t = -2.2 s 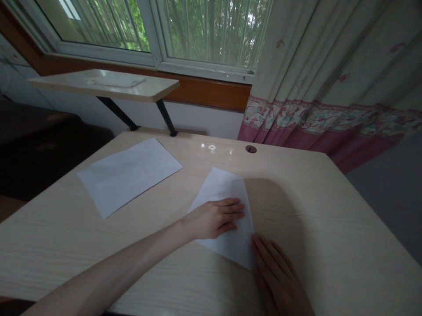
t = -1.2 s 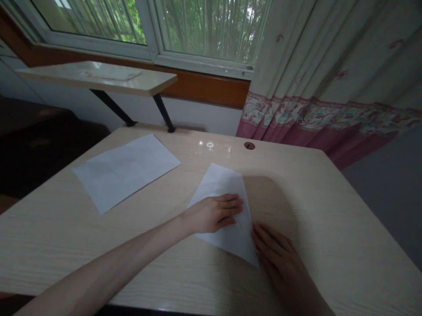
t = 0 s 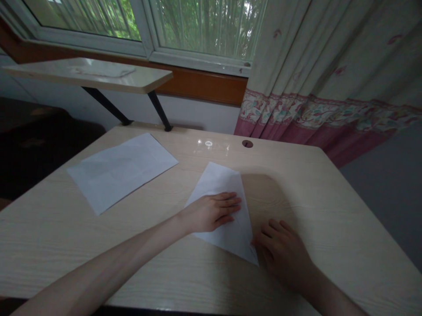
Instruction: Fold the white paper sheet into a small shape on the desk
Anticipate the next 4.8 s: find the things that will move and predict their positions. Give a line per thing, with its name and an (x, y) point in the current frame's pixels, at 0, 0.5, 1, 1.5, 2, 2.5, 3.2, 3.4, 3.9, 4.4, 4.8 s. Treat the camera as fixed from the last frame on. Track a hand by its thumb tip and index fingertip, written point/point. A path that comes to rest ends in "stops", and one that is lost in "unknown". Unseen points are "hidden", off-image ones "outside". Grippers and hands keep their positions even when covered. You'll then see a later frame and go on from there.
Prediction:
right hand: (260, 239)/(257, 247) (265, 256)/(263, 264) (263, 246)/(262, 254) (255, 217)/(256, 223) (253, 206)/(254, 211) (255, 216)/(255, 221) (261, 248)/(262, 257) (266, 258)/(264, 267) (256, 202)/(254, 208) (255, 203)/(253, 208) (254, 218)/(255, 222)

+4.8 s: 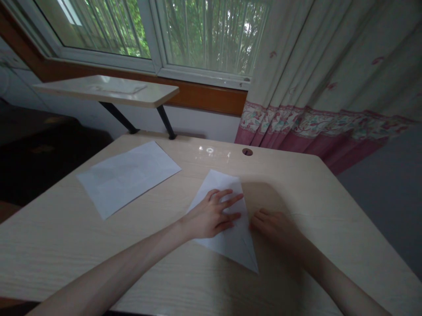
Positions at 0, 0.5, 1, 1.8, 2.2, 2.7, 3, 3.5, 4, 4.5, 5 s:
white paper sheet with creases: (224, 218) (224, 219) (226, 213) (222, 205) (222, 205) (223, 204) (224, 200) (222, 190) (225, 192) (218, 217) (215, 227)
left hand: (233, 226)/(240, 218) (234, 229)/(241, 217) (231, 235)/(243, 215) (233, 239)/(247, 230) (236, 270)/(243, 236) (238, 266)/(239, 241) (232, 237)/(235, 222) (221, 200)/(212, 205) (219, 200)/(227, 186) (228, 225)/(240, 208) (240, 243)/(234, 233)
right hand: (254, 225)/(255, 230) (259, 247)/(261, 256) (262, 196)/(262, 180) (260, 211)/(247, 208) (260, 218)/(244, 210) (255, 220)/(243, 212) (252, 217)/(243, 210) (254, 209)/(249, 209) (252, 209)/(250, 213) (259, 215)/(261, 223) (260, 224)/(254, 221)

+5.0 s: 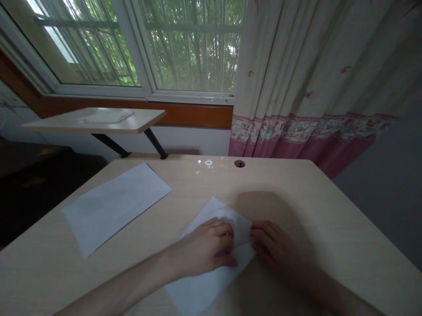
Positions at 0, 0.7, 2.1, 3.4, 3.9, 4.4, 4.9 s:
white paper sheet with creases: (208, 253) (215, 253) (211, 262) stops
left hand: (236, 269)/(229, 258) (231, 269)/(239, 259) (225, 267)/(242, 261) stops
right hand: (257, 243)/(250, 241) (272, 274)/(250, 260) (271, 275)/(250, 260) (285, 251)/(267, 238) (279, 252)/(263, 238) stops

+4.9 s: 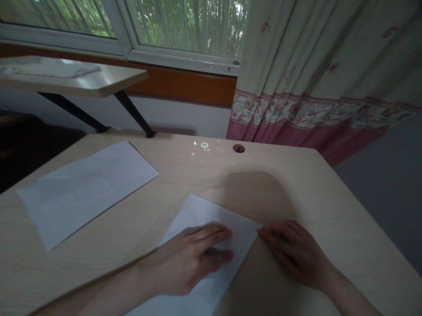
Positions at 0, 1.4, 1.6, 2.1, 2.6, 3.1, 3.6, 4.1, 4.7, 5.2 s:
white paper sheet with creases: (200, 259) (200, 259) (200, 259) (197, 260) (197, 262) (196, 261) (195, 264) (194, 266) stops
right hand: (275, 247)/(258, 232) (274, 238)/(259, 228) (279, 232)/(266, 224) (264, 218)/(265, 223) (261, 221)/(266, 223) (263, 219)/(266, 223) (271, 221)/(270, 218) (241, 265)/(247, 277) (240, 274)/(239, 283) (242, 271)/(244, 285)

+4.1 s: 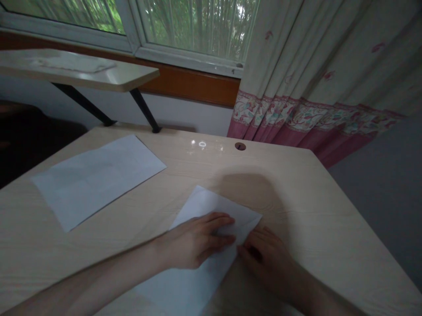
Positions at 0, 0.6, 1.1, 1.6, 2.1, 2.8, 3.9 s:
left hand: (220, 248)/(236, 242) (221, 249)/(238, 243) (219, 250)/(236, 243) (219, 250)/(236, 243) (220, 249)/(236, 242) (220, 250)/(236, 243) (224, 251)/(241, 235)
right hand: (242, 248)/(247, 258) (241, 255)/(240, 263) (243, 253)/(244, 265) (255, 227)/(257, 240) (264, 215)/(265, 223) (248, 252)/(246, 260) (266, 207)/(262, 214)

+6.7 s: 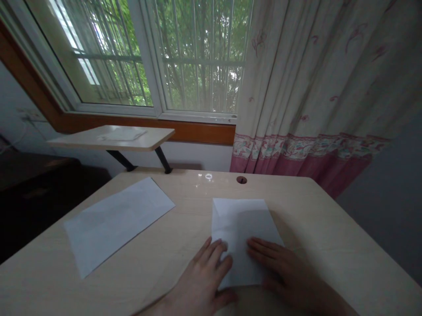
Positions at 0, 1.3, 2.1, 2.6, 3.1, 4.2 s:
white paper sheet with creases: (243, 241) (248, 229) (249, 232) (249, 229) (247, 226) (249, 223)
left hand: (232, 300)/(233, 261) (221, 266)/(230, 259) (230, 287)/(250, 272) (228, 279)/(246, 258) (228, 276)/(241, 253) (235, 284)/(234, 250)
right hand: (263, 286)/(247, 251) (279, 259)/(267, 253) (276, 232)/(276, 225) (277, 228)/(276, 219) (269, 219)/(266, 213) (261, 259)/(246, 244)

